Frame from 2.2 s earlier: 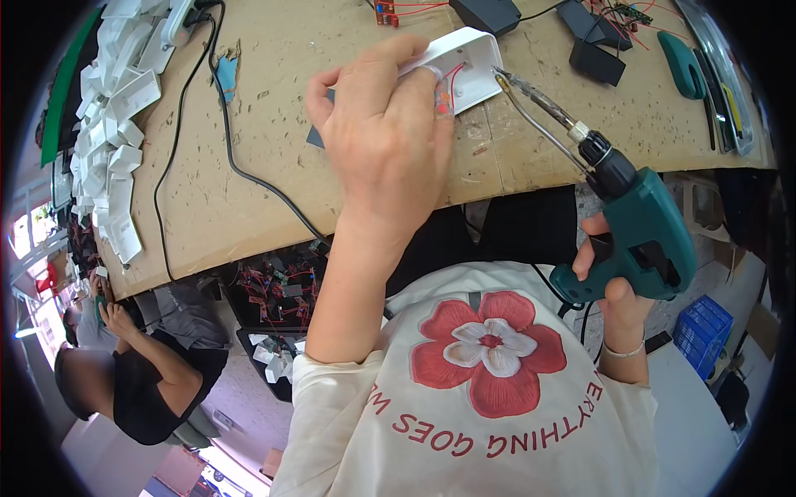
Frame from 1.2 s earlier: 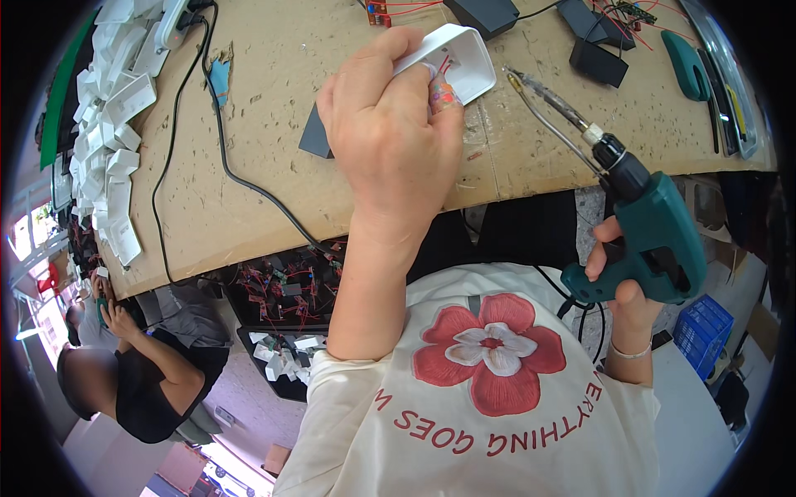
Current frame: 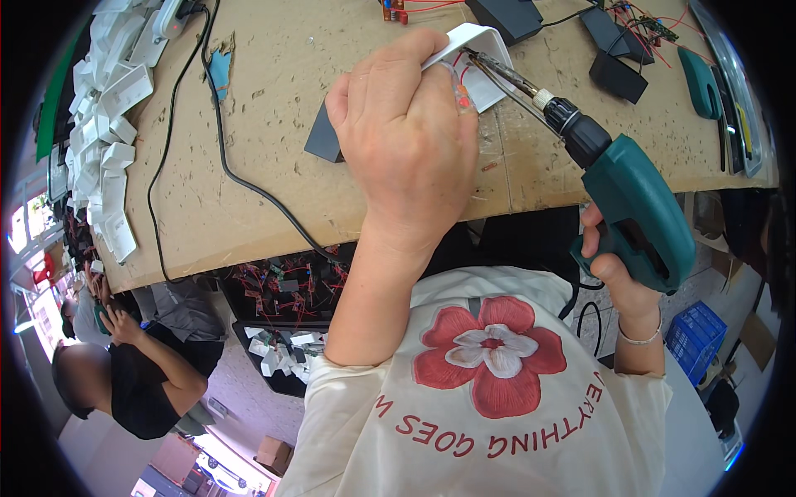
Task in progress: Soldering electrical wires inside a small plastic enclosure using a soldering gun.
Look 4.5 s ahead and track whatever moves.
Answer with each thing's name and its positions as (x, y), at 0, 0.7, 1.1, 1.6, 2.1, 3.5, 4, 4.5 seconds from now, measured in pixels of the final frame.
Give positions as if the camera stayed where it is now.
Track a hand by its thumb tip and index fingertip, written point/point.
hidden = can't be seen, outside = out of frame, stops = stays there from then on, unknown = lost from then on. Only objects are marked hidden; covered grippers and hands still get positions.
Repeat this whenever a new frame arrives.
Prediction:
green soldering gun: (628, 196) (633, 201) (640, 231) (649, 251) (637, 226) (634, 208) (635, 208) (641, 215)
white plastic enclosure: (469, 68) (480, 72) (486, 78) (495, 89) (483, 81) (488, 78) hidden hidden
right hand: (592, 267)/(594, 193) (586, 272)/(600, 213) (598, 302)/(618, 211) (613, 310)/(624, 225) (597, 290)/(610, 205) (590, 274)/(604, 215) (590, 273)/(612, 213) (596, 283)/(611, 225)

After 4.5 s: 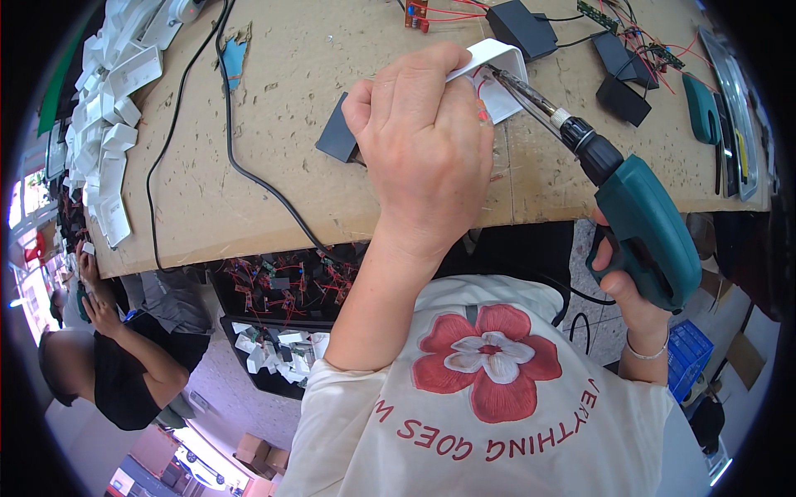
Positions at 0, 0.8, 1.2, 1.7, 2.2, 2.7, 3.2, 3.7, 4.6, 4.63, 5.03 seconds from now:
green soldering gun: (641, 215) (640, 213) (640, 212) (669, 241) (673, 238) (680, 228) (687, 235) (697, 255) (696, 248) stops
white plastic enclosure: hidden (491, 75) (490, 73) (481, 69) (483, 67) (465, 82) (461, 90) (461, 90) (480, 81) (476, 77) (76, 113)
black module wired to circuit board: (333, 133) (333, 133) (333, 133) (333, 133) (333, 133) (333, 133) (333, 133) (333, 133) (333, 133) (314, 131) (221, 127)

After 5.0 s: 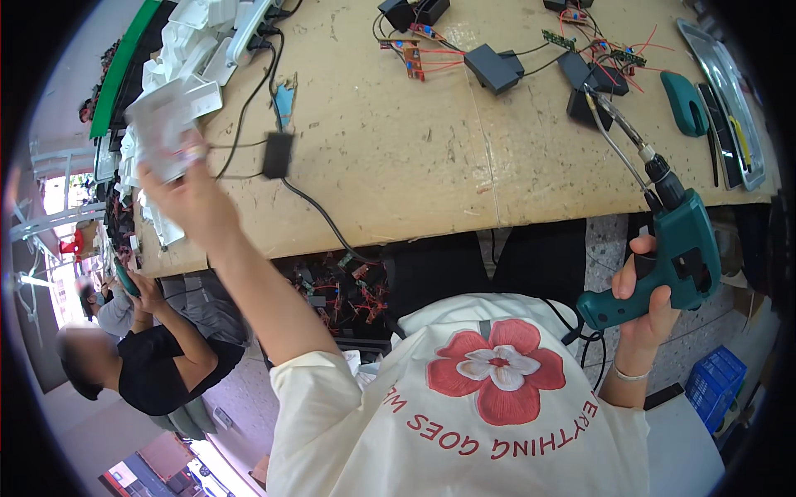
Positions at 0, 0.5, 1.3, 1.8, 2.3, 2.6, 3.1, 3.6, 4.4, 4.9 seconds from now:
green soldering gun: (682, 239) (683, 234) (679, 221) (688, 219) (701, 204) (684, 186) (667, 167) (667, 162) (632, 154) (642, 172)
white plastic enclosure: (164, 122) (265, 129) stops
black module wired to circuit board: (277, 155) (262, 165) (241, 181) stops
black module wired to circuit board: (398, 12) (398, 12) (353, 75) (379, 50) (401, 58) (401, 66) (400, 82) (400, 82) (400, 82) (390, 99)
black module wired to circuit board: (430, 7) (430, 7) (362, 58) (339, 46) (368, 53) (379, 57) (396, 64) stops
white plastic enclosure: hidden hidden hidden hidden hidden hidden outside (364, 31) (523, 141) (530, 143)
left hand: (200, 131)/(159, 136) (275, 142)/(237, 103) (337, 48)/(330, 34) (346, 14)/(348, 8) outside (433, 84)/(440, 57) outside (328, 19)/(321, 7) (473, 122)/(460, 85) (487, 81)/(478, 69)
right hand: (667, 294)/(662, 224) (668, 290)/(664, 222) (667, 275)/(658, 211) (676, 271)/(669, 208) (704, 267)/(669, 179) (696, 251)/(652, 168) (683, 222)/(631, 170) (676, 219)/(631, 149) (648, 193)/(596, 126) unknown

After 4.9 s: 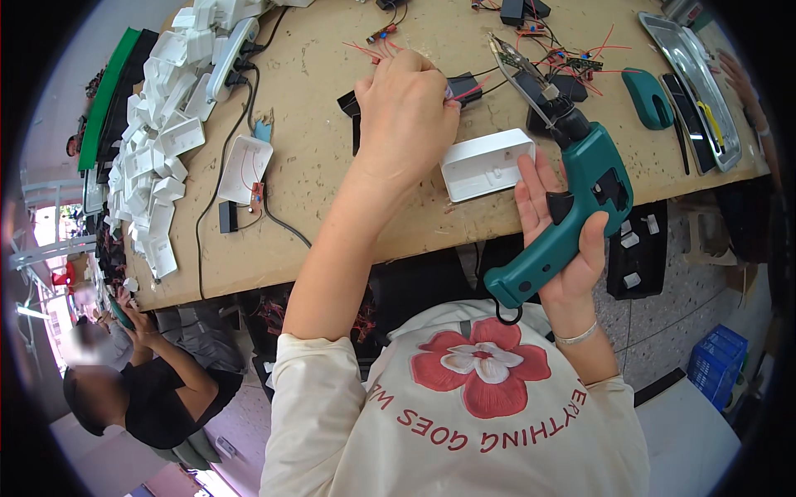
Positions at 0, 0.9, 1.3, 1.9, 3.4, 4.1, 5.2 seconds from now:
green soldering gun: (599, 176) (618, 208) (607, 218) (600, 217) (604, 283) (615, 296) (605, 272)
black module wired to circuit board: (357, 134) (350, 206) (380, 219) (386, 220) (378, 208) stops
white plastic enclosure: (488, 165) (488, 165) (488, 165) (488, 165) (505, 152) stops
left hand: (446, 107)/(437, 96) (442, 208)/(448, 189) (490, 234)/(488, 223) (495, 246)/(493, 233) (490, 171)/(489, 158) (495, 167)/(490, 160) unknown

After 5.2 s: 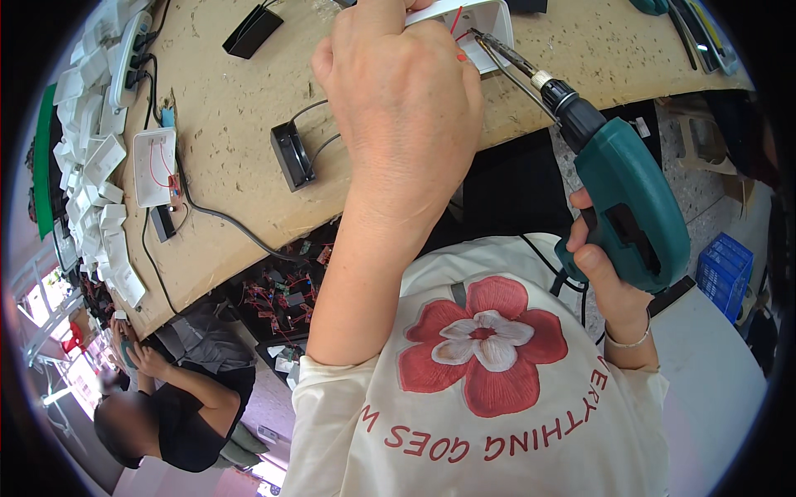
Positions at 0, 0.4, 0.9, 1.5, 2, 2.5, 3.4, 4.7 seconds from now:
green soldering gun: (628, 189) (627, 186) (628, 185) (629, 182) (637, 189) (635, 188) (638, 192) (654, 204)
right hand: (570, 251)/(586, 181) (565, 248)/(584, 197) (569, 253)/(590, 204) (572, 257)/(600, 167) (574, 260)/(603, 169) (572, 262)/(607, 168) (583, 262)/(606, 172) (603, 279)/(618, 180)

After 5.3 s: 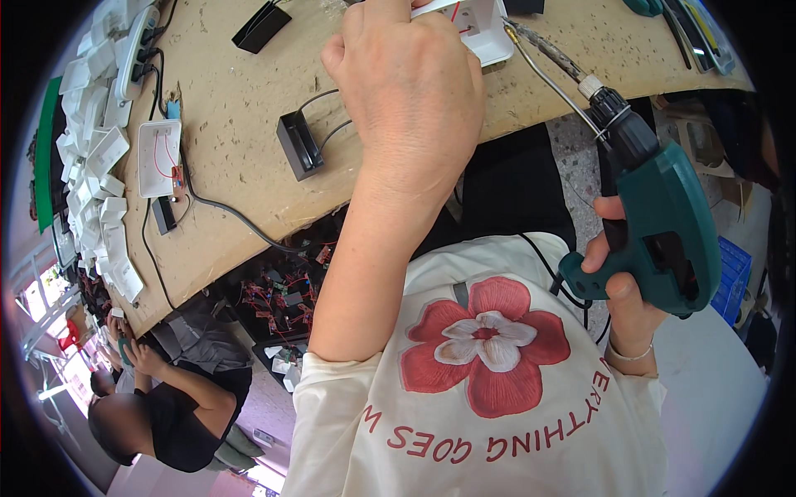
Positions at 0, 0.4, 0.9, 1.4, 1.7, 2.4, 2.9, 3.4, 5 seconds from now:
green soldering gun: (665, 211) (686, 197) (604, 77) (606, 73) (600, 88) (620, 81) (609, 71) (667, 181) (620, 215)
black module wired to circuit board: (300, 145) (301, 144) (320, 144) stops
white plastic enclosure: (470, 27) (454, 33) (457, 31) (453, 29) (441, 27) (442, 24) (456, 21) (460, 20) (469, 28)
left hand: (453, 45)/(446, 26) (448, 65)/(444, 39) (490, 102)/(496, 80) (454, 94)/(467, 55) (460, 73)/(460, 43) (464, 75)/(460, 49) (467, 72)/(463, 50) (446, 45)/(441, 27) (457, 39)/(454, 26)
right hand: (618, 283)/(623, 189) (658, 273)/(642, 159) (618, 101)/(557, 42) (631, 100)/(557, 35) (608, 133)/(546, 46) (635, 123)/(572, 45) (625, 99)/(567, 36) (648, 256)/(611, 140) (565, 277)/(573, 197)

